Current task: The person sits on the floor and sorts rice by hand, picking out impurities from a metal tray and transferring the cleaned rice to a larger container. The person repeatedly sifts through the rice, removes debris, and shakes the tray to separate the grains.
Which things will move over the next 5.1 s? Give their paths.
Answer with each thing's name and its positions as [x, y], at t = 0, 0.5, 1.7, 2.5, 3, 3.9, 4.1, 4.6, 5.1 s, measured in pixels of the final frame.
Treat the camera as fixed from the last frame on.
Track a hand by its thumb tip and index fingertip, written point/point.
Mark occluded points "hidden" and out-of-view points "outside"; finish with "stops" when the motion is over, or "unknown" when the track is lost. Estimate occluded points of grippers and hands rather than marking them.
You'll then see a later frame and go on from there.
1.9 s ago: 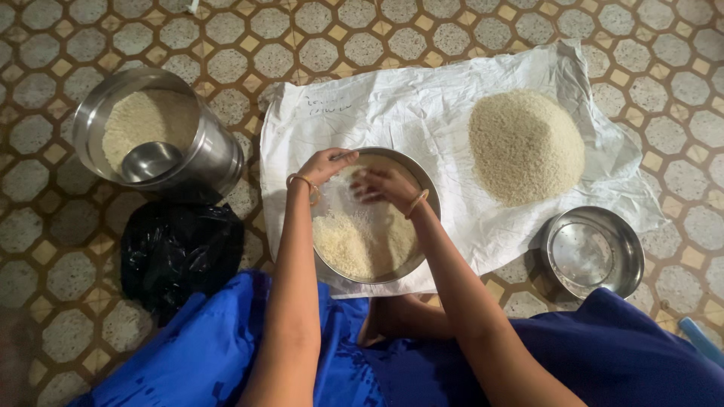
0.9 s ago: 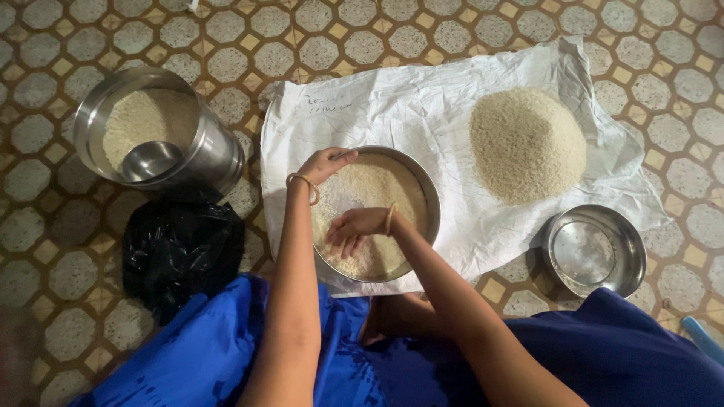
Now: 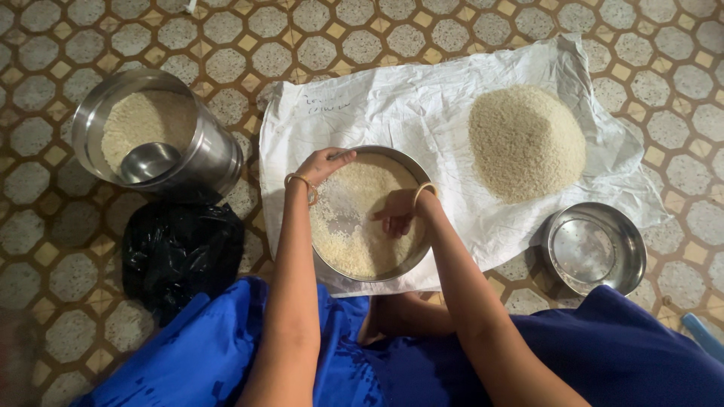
round metal sieve with rice: [369, 213] [367, 212] [381, 138] [371, 191] [369, 195] [366, 202] stops
left hand: [355, 155]/[349, 157] [352, 154]/[346, 156] [330, 154]/[321, 149] [328, 146]/[331, 142] [336, 145]/[334, 144] [339, 131]/[328, 151] [338, 131]/[327, 153] [341, 134]/[331, 152] [344, 134]/[335, 148]
right hand: [375, 215]/[386, 231] [377, 157]/[374, 159] [432, 153]/[439, 138] [415, 155]/[412, 150] [411, 152]/[410, 141] [400, 152]/[401, 143] [397, 153]/[399, 144] [390, 140]/[384, 136] [325, 207]/[315, 206]

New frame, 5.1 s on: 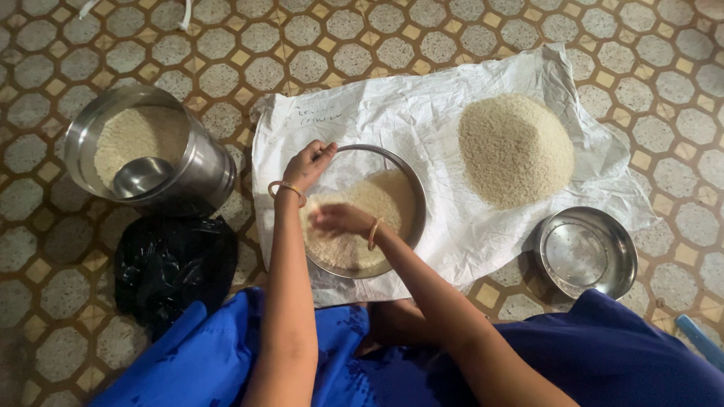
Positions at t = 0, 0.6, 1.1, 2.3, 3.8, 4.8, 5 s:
round metal sieve with rice: [360, 211] [358, 210] [357, 209] [370, 193] [329, 184] [376, 173] [322, 173]
left hand: [335, 146]/[327, 160] [335, 147]/[327, 156] [336, 148]/[326, 158] [317, 172]/[314, 178] [272, 176]/[279, 174] [325, 158]/[320, 148] [265, 172]/[269, 166]
right hand: [318, 219]/[309, 218] [351, 181]/[339, 178] [355, 228]/[350, 232] [417, 179]/[427, 180] [398, 151]/[385, 151] [425, 150]/[416, 149] [400, 156]/[387, 156]

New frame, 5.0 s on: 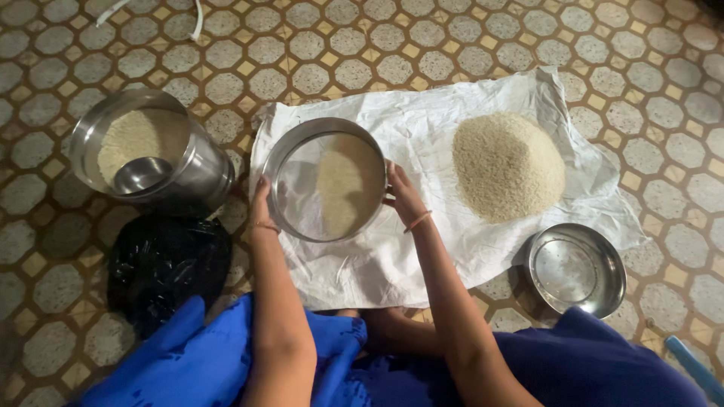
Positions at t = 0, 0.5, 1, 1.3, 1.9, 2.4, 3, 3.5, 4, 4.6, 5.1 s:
round metal sieve with rice: [325, 180] [326, 181] [338, 180] [384, 183] [368, 180] [362, 209] [362, 215] [360, 218] [359, 219] [360, 221] [355, 224]
left hand: [270, 176]/[274, 171] [269, 179]/[270, 173] [281, 177]/[284, 172] [338, 170]/[332, 160] [313, 168]/[310, 161] [313, 177]/[316, 172] [341, 145]/[335, 140] [384, 223]/[378, 219] [385, 266]/[398, 250] [371, 188]/[375, 180] [367, 184]/[367, 183]
right hand: [400, 168]/[388, 167] [405, 162]/[388, 166] [409, 169]/[396, 170] [451, 174]/[428, 183] [433, 174]/[418, 180] [407, 172]/[405, 171] [403, 178]/[404, 171] [399, 176]/[402, 169] [398, 177]/[400, 169] [397, 176]/[398, 170] [391, 178]/[393, 171]

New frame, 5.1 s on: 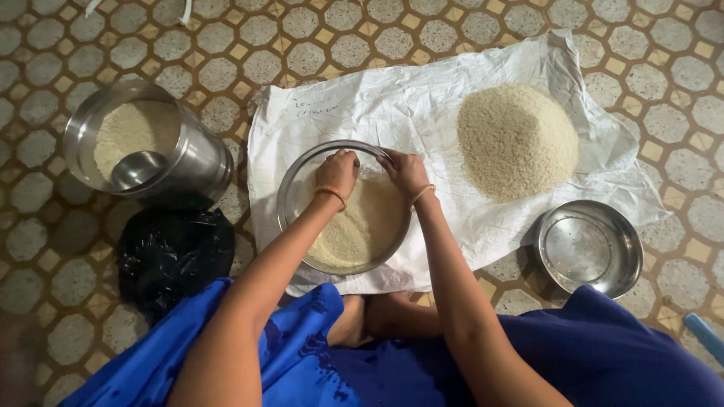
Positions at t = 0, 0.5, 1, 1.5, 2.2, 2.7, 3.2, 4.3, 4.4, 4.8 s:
left hand: [356, 165]/[356, 165] [359, 170]/[358, 169] [362, 169]/[360, 167] [366, 163]/[367, 161] [364, 152]/[366, 150] [352, 129]/[355, 124] [374, 177]/[383, 171] [380, 180]/[382, 176] [375, 178]/[377, 175] [382, 178]/[379, 173]

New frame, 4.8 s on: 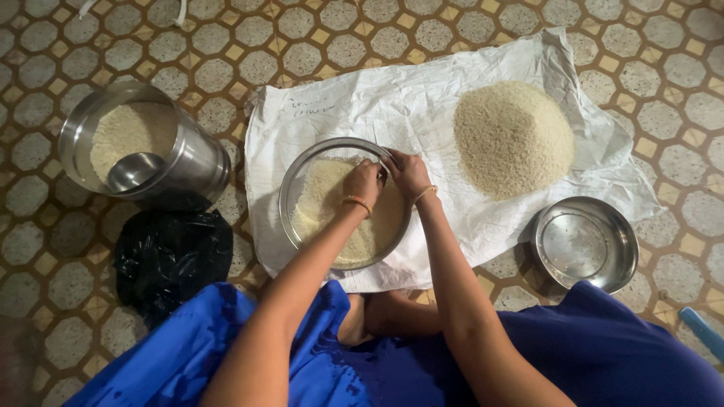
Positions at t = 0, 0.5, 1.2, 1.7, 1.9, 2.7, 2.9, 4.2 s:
left hand: [381, 177]/[379, 173] [380, 177]/[379, 177] [371, 158]/[368, 156] [396, 194]/[401, 195] [375, 170]/[378, 170] [330, 164]/[334, 171] [330, 166]/[330, 178] [339, 161]/[345, 169]

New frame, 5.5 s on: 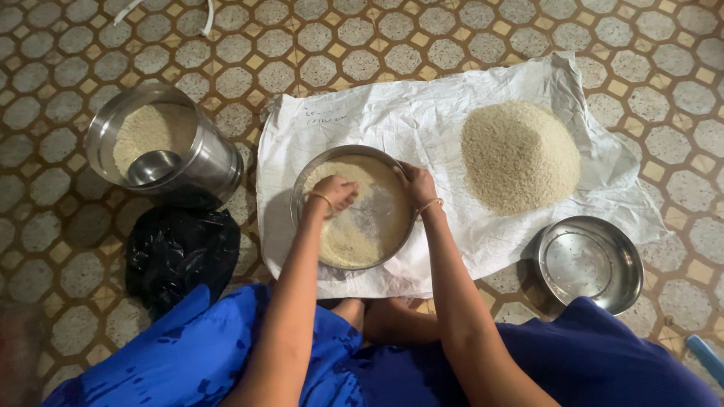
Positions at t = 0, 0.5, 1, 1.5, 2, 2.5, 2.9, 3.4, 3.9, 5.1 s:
left hand: [357, 183]/[355, 198] [368, 192]/[360, 205] [364, 204]/[356, 224] [357, 186]/[354, 223] [375, 191]/[341, 169] [376, 192]/[345, 170] [404, 191]/[377, 173] [400, 207]/[369, 188] [360, 183]/[327, 167] [356, 183]/[355, 169]

